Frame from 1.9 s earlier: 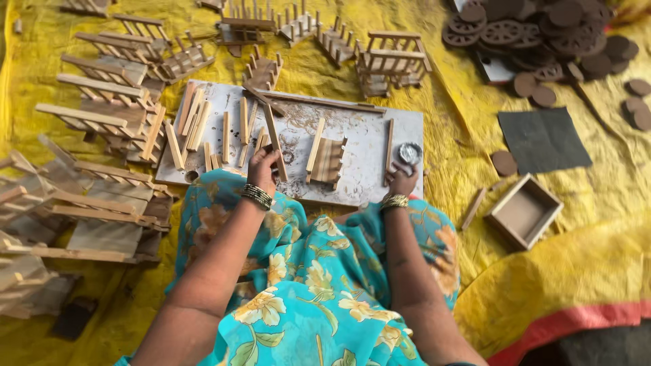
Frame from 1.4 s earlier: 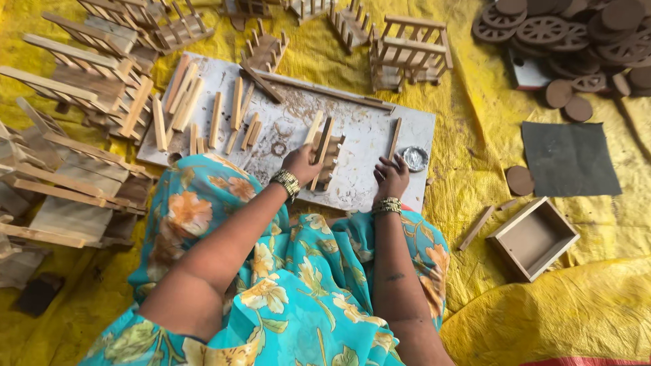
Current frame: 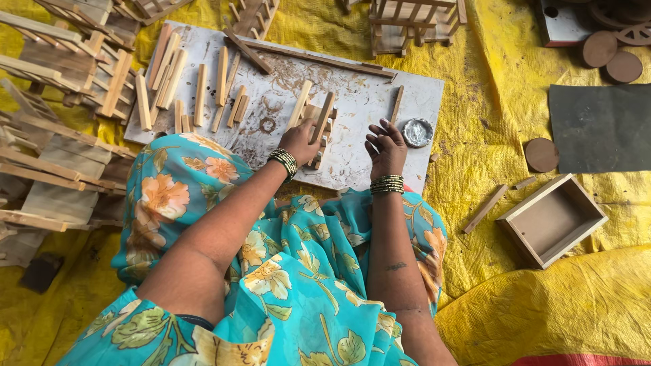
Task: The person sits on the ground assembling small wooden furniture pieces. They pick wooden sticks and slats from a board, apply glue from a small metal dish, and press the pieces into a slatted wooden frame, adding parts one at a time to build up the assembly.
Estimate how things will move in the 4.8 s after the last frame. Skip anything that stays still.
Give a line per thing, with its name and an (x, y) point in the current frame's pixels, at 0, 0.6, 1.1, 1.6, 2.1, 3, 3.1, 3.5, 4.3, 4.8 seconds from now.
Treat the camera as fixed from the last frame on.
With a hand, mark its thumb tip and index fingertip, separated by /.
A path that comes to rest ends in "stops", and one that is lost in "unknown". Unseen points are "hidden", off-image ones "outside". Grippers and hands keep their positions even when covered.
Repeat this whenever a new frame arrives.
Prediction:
brown wooden stick: (321, 122) (327, 121) (327, 125) (328, 125) (321, 112) (298, 116) (299, 118) (301, 119) (289, 124) (291, 128)
left hand: (322, 140)/(318, 121) (328, 140)/(324, 116) (328, 144)/(323, 120) (329, 145)/(324, 119) (321, 129)/(318, 111) (303, 124)/(303, 119) (304, 124)/(302, 119) (303, 129)/(300, 121) (299, 134)/(298, 126) (306, 150)/(299, 141)
right hand: (380, 134)/(382, 117) (378, 134)/(378, 118) (376, 135)/(376, 119) (375, 135)/(375, 121) (368, 137)/(379, 120) (345, 157)/(354, 123) (345, 161)/(353, 125) (343, 161)/(353, 125) (346, 142)/(364, 116) (301, 164)/(316, 141)

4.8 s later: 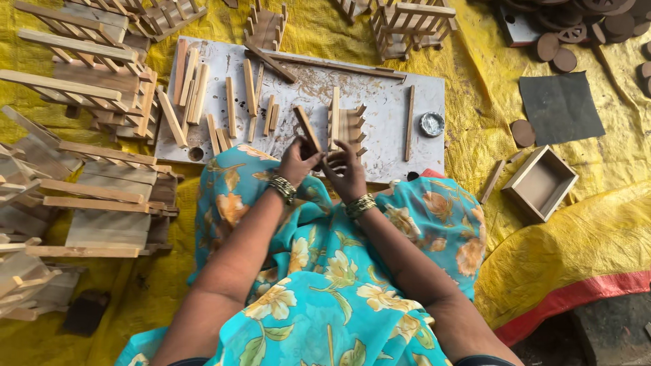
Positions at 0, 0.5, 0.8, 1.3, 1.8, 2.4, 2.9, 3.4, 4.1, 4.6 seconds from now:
brown wooden stick: (309, 132) (372, 119) (388, 132) (364, 133) (357, 139) (383, 138) (397, 135) (405, 132) (410, 131) (408, 124)
slatted wooden frame with one pale rail: (347, 128) (347, 128) (347, 128) (347, 128) (335, 135) (341, 127) stops
left hand: (326, 152)/(317, 144) (329, 139)/(329, 139) (318, 117)/(320, 120) (309, 121)/(309, 127) (301, 104)/(295, 105) (227, 74)/(231, 62) (563, 304)/(606, 290) (415, 337)/(457, 322) (453, 269)/(459, 245) (413, 250)/(437, 201)
right hand: (323, 165)/(335, 142) (364, 153)/(384, 132) (372, 152)/(397, 138) (356, 153)/(373, 141) (346, 158)/(364, 147) (371, 151)/(385, 146) (384, 147)/(400, 143) (389, 145)/(409, 140) (394, 142)/(414, 137) (394, 141)/(413, 140)

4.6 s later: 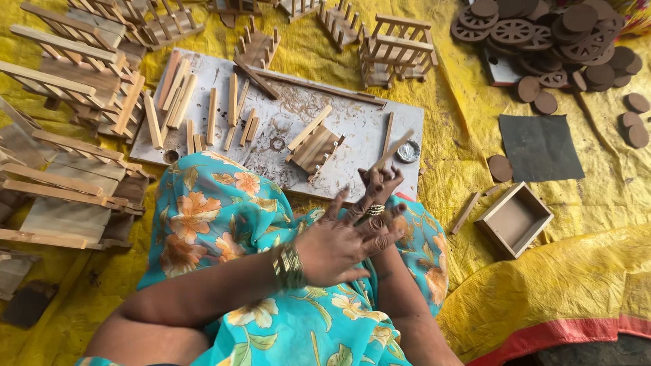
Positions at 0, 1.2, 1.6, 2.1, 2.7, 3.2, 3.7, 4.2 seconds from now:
brown wooden stick: (391, 151) (324, 153) (325, 158) (324, 159) (323, 161) stops
left hand: (370, 274)/(396, 226) (301, 180)/(294, 176) (305, 189)/(297, 186) stops
right hand: (375, 166)/(395, 168) (346, 130)/(359, 118) (345, 132)/(356, 121) (342, 134)/(354, 122) (340, 137)/(352, 126) stops

